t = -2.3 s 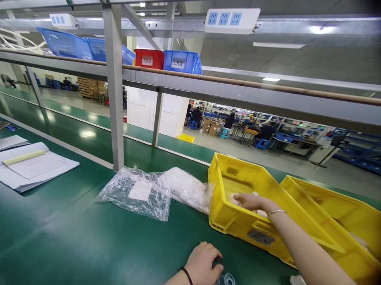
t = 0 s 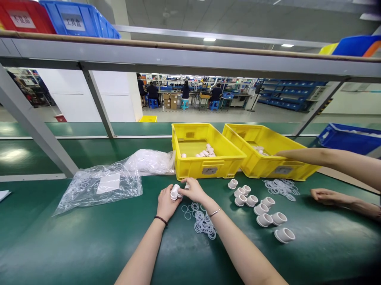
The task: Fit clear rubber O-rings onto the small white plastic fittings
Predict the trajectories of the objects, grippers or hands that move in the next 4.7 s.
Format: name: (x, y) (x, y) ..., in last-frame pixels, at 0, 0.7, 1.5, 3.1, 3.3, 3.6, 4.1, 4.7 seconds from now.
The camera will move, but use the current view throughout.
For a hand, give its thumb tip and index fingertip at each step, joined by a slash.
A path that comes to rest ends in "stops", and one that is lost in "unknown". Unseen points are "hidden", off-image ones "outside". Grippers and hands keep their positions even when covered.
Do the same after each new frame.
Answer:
left hand: (179, 198)/(173, 186) (178, 199)/(175, 187) (177, 197)/(168, 180) (189, 202)/(188, 202) (186, 198)/(187, 200) (195, 204)/(197, 204) (195, 205)/(194, 207) (197, 211)/(197, 209)
right hand: (180, 191)/(182, 184) (176, 196)/(178, 184) (176, 193)/(173, 183) (196, 206)/(189, 207) (196, 204)/(191, 203) (199, 202)/(196, 201) (196, 202)/(193, 199) (196, 200)/(190, 205)

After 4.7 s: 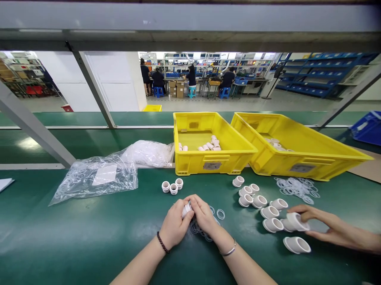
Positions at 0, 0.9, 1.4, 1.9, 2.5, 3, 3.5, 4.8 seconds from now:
small white plastic fitting: (187, 209) (190, 210) (193, 207) (196, 204) (204, 195) (227, 188) (233, 189) (233, 189)
small white plastic fitting: (173, 188) (173, 188) (173, 188) (173, 188) (173, 188) (174, 190) (174, 195) (187, 211)
clear rubber O-ring: (190, 204) (195, 214) (192, 211) (189, 207) (197, 196) hidden hidden hidden
left hand: (191, 212)/(192, 209) (195, 221)/(193, 210) (191, 215)/(189, 208) (186, 208)/(186, 206) (181, 201)/(180, 194) (172, 195)/(175, 192) (177, 197)/(176, 194) (193, 211)/(192, 211)
right hand: (192, 200)/(185, 204) (190, 199)/(191, 206) (191, 201)/(187, 204) (192, 201)/(187, 204) (195, 199)/(197, 191) (225, 188)/(227, 181) (200, 202)/(197, 197) (191, 203)/(190, 204)

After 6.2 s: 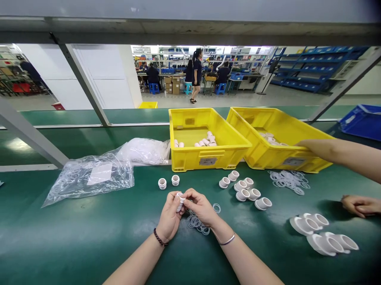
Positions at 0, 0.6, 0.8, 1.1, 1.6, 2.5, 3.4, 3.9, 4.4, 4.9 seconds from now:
small white plastic fitting: (180, 203) (203, 185) (209, 184) (213, 185) (224, 182) stops
small white plastic fitting: (163, 184) (163, 184) (163, 184) (161, 184) (165, 188) (182, 206) (181, 202) (205, 185) (215, 184) (215, 184)
small white plastic fitting: (176, 180) (176, 180) (176, 180) (176, 180) (176, 180) (176, 180) (176, 180) (176, 180) (171, 183) (178, 193)
clear rubber O-ring: (182, 199) (200, 183) (206, 183) hidden hidden hidden hidden hidden hidden hidden
clear rubber O-ring: hidden hidden hidden hidden hidden (186, 202) (181, 197) (202, 182) hidden hidden
left hand: (178, 196)/(181, 196) (168, 189)/(167, 184) (165, 189)/(160, 176) (162, 187)/(162, 180) (166, 188)/(162, 180) (188, 206)/(187, 206) (177, 195)/(182, 196) (176, 192)/(175, 182) (170, 185)/(169, 184) (178, 192)/(180, 189)
right hand: (185, 201)/(183, 199) (200, 186)/(203, 180) (206, 185)/(209, 181) (206, 183)/(206, 179) (195, 193)/(191, 191) (188, 198)/(186, 199) (186, 195)/(186, 196) (200, 186)/(204, 175) (213, 182)/(213, 175) (191, 195)/(190, 197)

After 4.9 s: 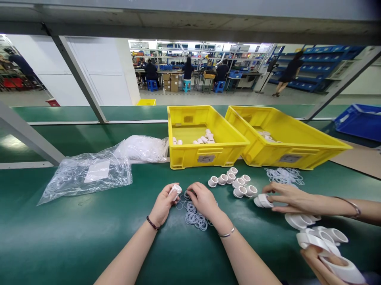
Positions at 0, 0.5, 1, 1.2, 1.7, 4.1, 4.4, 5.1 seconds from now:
small white plastic fitting: (176, 190) (181, 201) (179, 199) (177, 197) (197, 187) hidden hidden hidden
clear rubber O-ring: (187, 195) (185, 198) (182, 196) (178, 193) (193, 185) hidden hidden hidden
left hand: (176, 189)/(178, 186) (187, 202)/(186, 200) (181, 199)/(182, 194) (176, 194)/(180, 194) (176, 194)/(174, 187) unknown
right hand: (189, 192)/(188, 193) (187, 192)/(185, 194) (187, 192)/(185, 193) (183, 194)/(181, 192) (192, 188)/(195, 180) (195, 194)/(189, 184) (199, 191)/(193, 183) (203, 200)/(188, 193)

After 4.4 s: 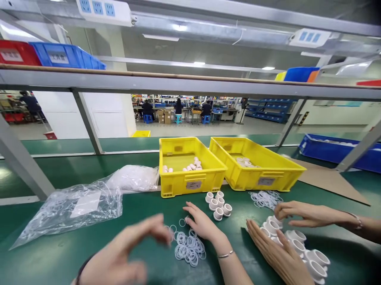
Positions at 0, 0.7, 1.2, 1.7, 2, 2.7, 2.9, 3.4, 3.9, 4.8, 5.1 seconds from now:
yellow plastic bin: (189, 167) (189, 167) (187, 166) (186, 161) (187, 160) (188, 153) (187, 152) (188, 149) (180, 140) stops
left hand: (152, 222)/(155, 203) (142, 228)/(144, 215) (142, 229)/(145, 215) unknown
right hand: (187, 218)/(182, 210) (190, 228)/(177, 222) (178, 180)/(178, 172) (177, 175)/(178, 169) (178, 175)/(179, 170) (181, 186)/(182, 182) (210, 162)/(216, 158) (214, 160)/(216, 162) (202, 159)/(205, 162) (198, 183)/(204, 182) (196, 185)/(198, 182)

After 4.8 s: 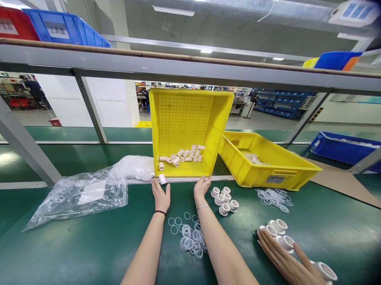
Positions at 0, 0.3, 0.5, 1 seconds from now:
small white plastic fitting: (176, 162) (176, 162) (176, 162) (198, 192)
left hand: (168, 186)/(155, 179) (170, 191)/(160, 180) (167, 191)/(165, 182) (160, 185)/(158, 184)
right hand: (205, 178)/(211, 177) (203, 180)/(204, 177) (202, 181)/(202, 178) (196, 182)/(196, 179)

